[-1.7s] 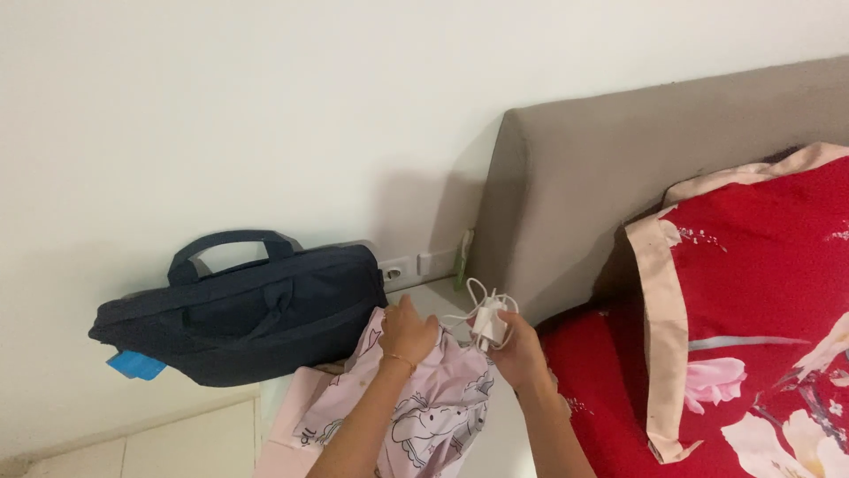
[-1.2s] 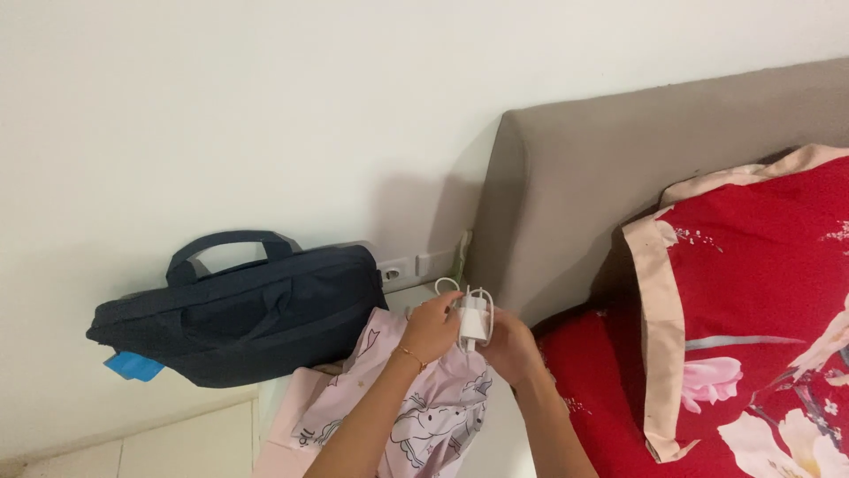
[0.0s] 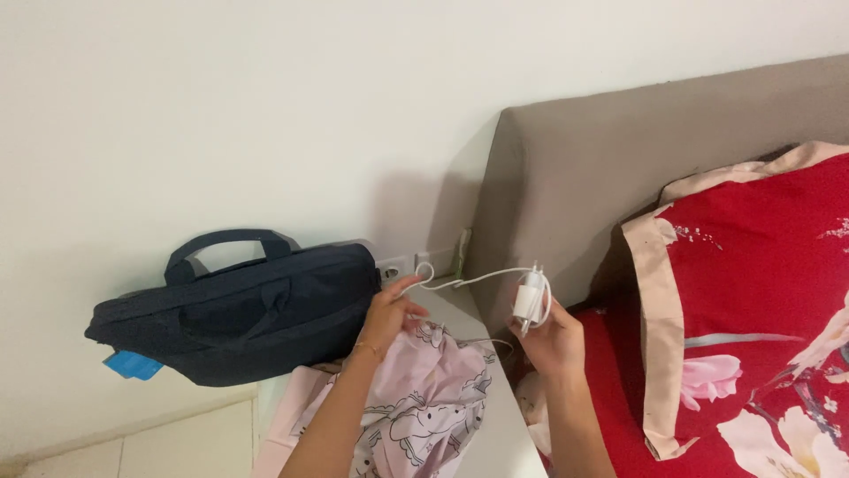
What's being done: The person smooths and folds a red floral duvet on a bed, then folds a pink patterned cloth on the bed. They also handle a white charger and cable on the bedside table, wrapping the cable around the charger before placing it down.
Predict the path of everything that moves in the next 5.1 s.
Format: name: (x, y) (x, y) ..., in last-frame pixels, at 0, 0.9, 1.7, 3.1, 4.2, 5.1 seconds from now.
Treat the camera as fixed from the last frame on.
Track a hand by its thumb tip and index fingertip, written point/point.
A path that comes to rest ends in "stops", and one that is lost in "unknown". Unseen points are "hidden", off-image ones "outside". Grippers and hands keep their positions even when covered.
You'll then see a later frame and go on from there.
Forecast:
white charger with cable: (529, 300) (508, 338) (517, 335) (530, 342) (561, 327) (546, 336)
left hand: (406, 301)/(419, 279) (400, 245)/(461, 268) (464, 309)/(463, 314) (416, 300)/(417, 270) (400, 346)/(410, 358) (474, 329)/(478, 322)
right hand: (543, 292)/(530, 284) (511, 317)/(490, 312) (526, 315)/(508, 309) (536, 322)/(525, 324) (578, 307)/(557, 307) (560, 312)/(536, 313)

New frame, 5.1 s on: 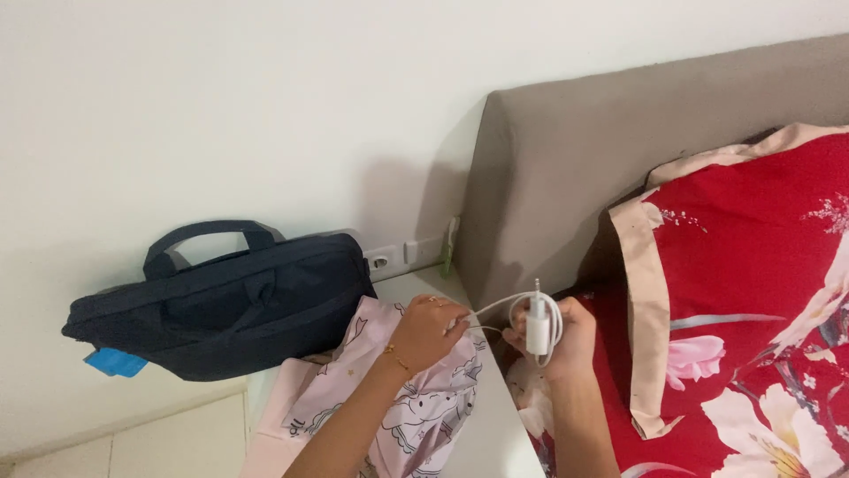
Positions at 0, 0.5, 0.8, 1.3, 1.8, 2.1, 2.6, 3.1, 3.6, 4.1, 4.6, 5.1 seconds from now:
white charger with cable: (537, 328) (553, 323) (534, 299) (528, 298) (471, 351) (474, 352) (531, 283) (524, 300) (535, 298) (456, 347) (474, 314) (476, 334)
left hand: (466, 321)/(470, 315) (437, 353)/(455, 357) (443, 352)/(451, 369) (468, 348)/(451, 365) (461, 314)/(433, 320) (459, 304)/(451, 325) (456, 338)/(457, 356) (444, 321)/(440, 336) (453, 332)/(451, 350) (450, 305)/(444, 318) (456, 304)/(457, 324) (448, 328)/(420, 341)
right hand: (552, 304)/(527, 304) (569, 311)/(552, 300) (546, 304)/(540, 283) (530, 304)/(541, 295) (477, 354)/(460, 334) (481, 354)/(462, 336) (533, 298)/(553, 284) (533, 301)/(530, 293) (538, 303)/(554, 302) (461, 346)/(449, 330) (487, 322)/(483, 300) (481, 333)/(475, 318)

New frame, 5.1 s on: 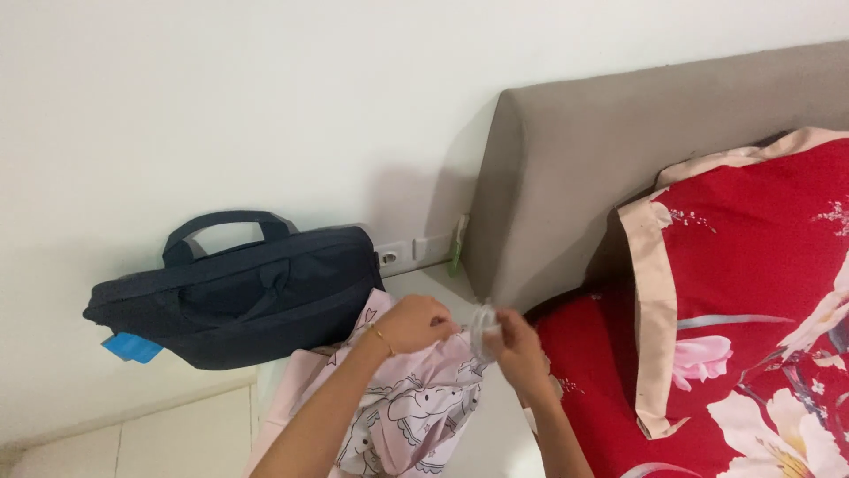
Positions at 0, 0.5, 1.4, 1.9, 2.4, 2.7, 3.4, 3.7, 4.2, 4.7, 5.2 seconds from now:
white charger with cable: (484, 333) (456, 351) (459, 336) (455, 313) (447, 300) (447, 295) (447, 293) (454, 294) stops
pink cartoon-print cloth: (401, 390) (401, 390) (401, 390) (401, 390) (401, 390) (401, 390) (401, 390) (401, 390) (398, 386) (409, 393) (459, 418)
left hand: (457, 326)/(428, 338) (455, 304)/(440, 324) (476, 337)/(463, 341) (463, 312)/(469, 318) (452, 297)/(448, 298) (448, 298)/(445, 303) (436, 304)/(431, 292) (429, 313)/(427, 306) (405, 325)/(413, 335) (438, 323)/(434, 320) (487, 403)/(467, 371)
right hand: (489, 332)/(483, 318) (466, 352)/(458, 332) (472, 365)/(481, 330) (465, 314)/(471, 308) (453, 303)/(450, 297) (456, 300)/(451, 289) (450, 304)/(463, 289) (452, 321)/(457, 305) (457, 341)/(451, 332) (447, 344)/(449, 332) (523, 384)/(522, 373)

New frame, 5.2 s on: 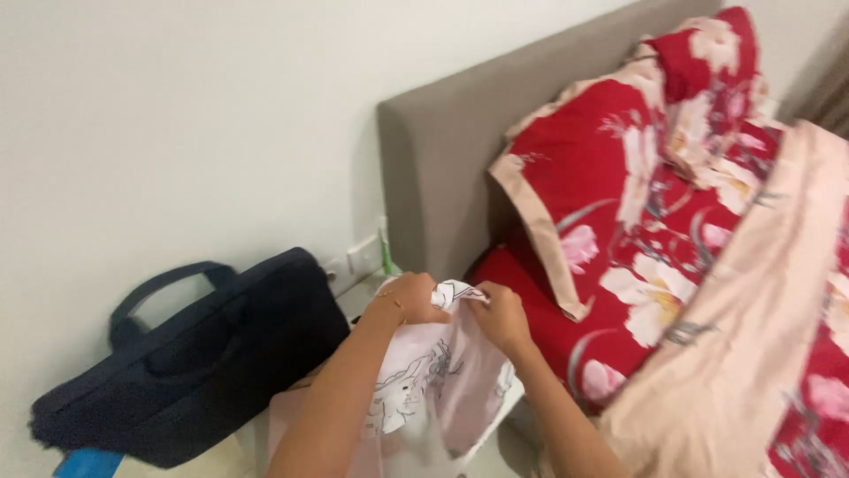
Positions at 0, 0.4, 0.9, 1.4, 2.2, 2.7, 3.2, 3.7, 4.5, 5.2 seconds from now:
pink cartoon-print cloth: (438, 365) (525, 361) (705, 387) outside outside (771, 395) (766, 395) (782, 393) (782, 399) (766, 417)
left hand: (453, 318)/(429, 310) (542, 302)/(537, 313) (711, 317)/(701, 314) (792, 290)/(778, 298) outside (687, 347)/(688, 338) (701, 319)/(696, 323) (744, 281)/(731, 286) (802, 345)/(805, 344) (719, 318)/(707, 308)
right hand: (472, 302)/(468, 297) (552, 344)/(570, 331) outside outside outside outside outside outside (818, 352)/(826, 365) (784, 356)/(778, 360)

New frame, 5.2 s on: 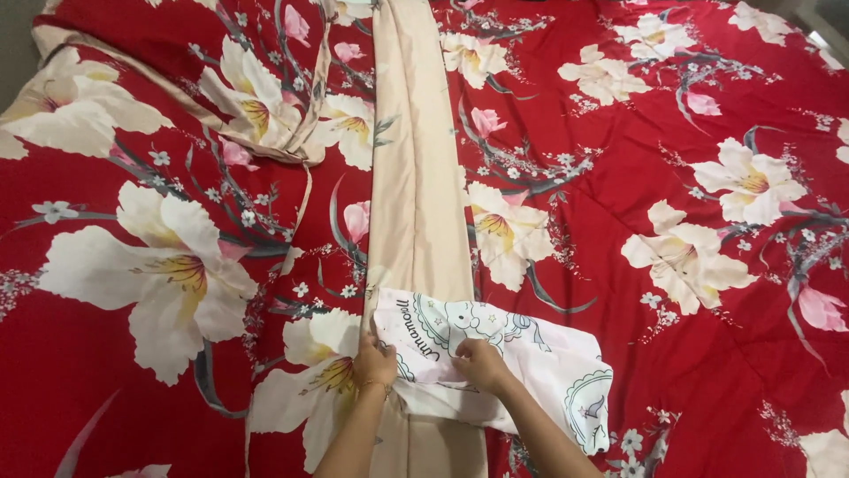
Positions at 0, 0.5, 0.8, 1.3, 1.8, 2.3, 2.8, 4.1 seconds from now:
pink cartoon-print cloth: (491, 369) (523, 377) (524, 379) (526, 380) (522, 371) (478, 312) (477, 265) (523, 244)
left hand: (391, 347)/(379, 336) (467, 366)/(466, 369) (466, 367)/(457, 348) (452, 321)/(457, 311) (467, 279)/(468, 289) (398, 202)/(404, 204) (364, 149)/(369, 153) (402, 104)/(403, 128)
right hand: (454, 358)/(456, 356) (445, 333)/(449, 321) (479, 337)/(465, 357) (496, 346)/(485, 325) (468, 372)/(481, 326) (547, 331)/(549, 299) (581, 306)/(587, 280) (691, 188)/(707, 152)

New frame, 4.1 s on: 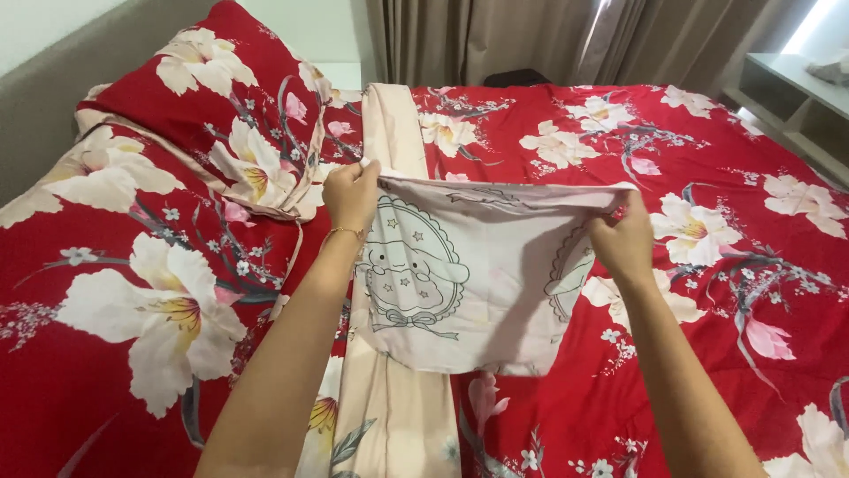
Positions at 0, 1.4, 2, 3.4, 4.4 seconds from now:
pink cartoon-print cloth: (475, 272) (458, 404) (457, 378) (452, 377) (411, 353)
left hand: (376, 166)/(377, 184) (397, 463)/(390, 464) (386, 354)/(382, 358) (379, 332)/(369, 329) (410, 328)/(417, 339)
right hand: (595, 222)/(604, 196) (564, 462)/(569, 469) (565, 366)/(561, 361) (522, 359)/(549, 363) (397, 360)/(392, 339)

